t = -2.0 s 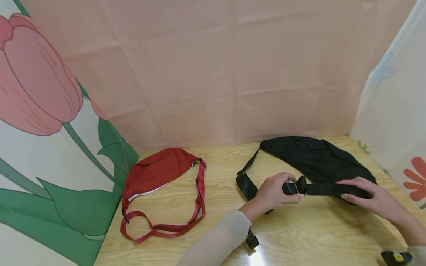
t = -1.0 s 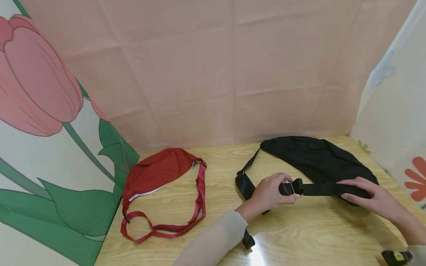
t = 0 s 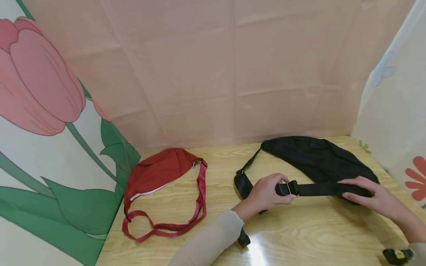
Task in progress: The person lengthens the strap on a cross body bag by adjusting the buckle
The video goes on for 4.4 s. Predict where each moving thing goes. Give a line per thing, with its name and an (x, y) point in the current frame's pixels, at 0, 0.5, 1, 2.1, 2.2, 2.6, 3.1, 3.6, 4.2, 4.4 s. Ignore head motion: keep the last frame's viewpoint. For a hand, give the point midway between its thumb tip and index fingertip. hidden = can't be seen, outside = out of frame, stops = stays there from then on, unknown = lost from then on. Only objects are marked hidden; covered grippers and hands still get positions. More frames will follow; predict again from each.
black crossbody bag: (324, 160) (324, 159) (324, 160) (326, 161) (326, 161) (327, 163) (328, 163) (329, 165) stops
left hand: (299, 190) (298, 191) (296, 190) (290, 198) (290, 201) (286, 213) (280, 222) (279, 234) (258, 196) (262, 200)
right hand: (350, 189) (350, 189) (352, 189) (350, 195) (350, 198) (347, 209) (337, 204) (316, 162) (306, 158) (304, 159)

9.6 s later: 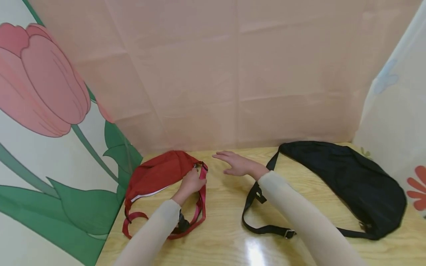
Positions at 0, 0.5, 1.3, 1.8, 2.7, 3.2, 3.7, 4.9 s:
red crossbody bag: (161, 172) (161, 172) (166, 178) (174, 178) stops
left hand: (209, 176) (211, 176) (212, 181) (208, 180) (214, 176) (214, 179) (216, 180) (217, 183)
right hand: (226, 164) (223, 166) (216, 178) (220, 178) (219, 174) (221, 175) (221, 176) (222, 178)

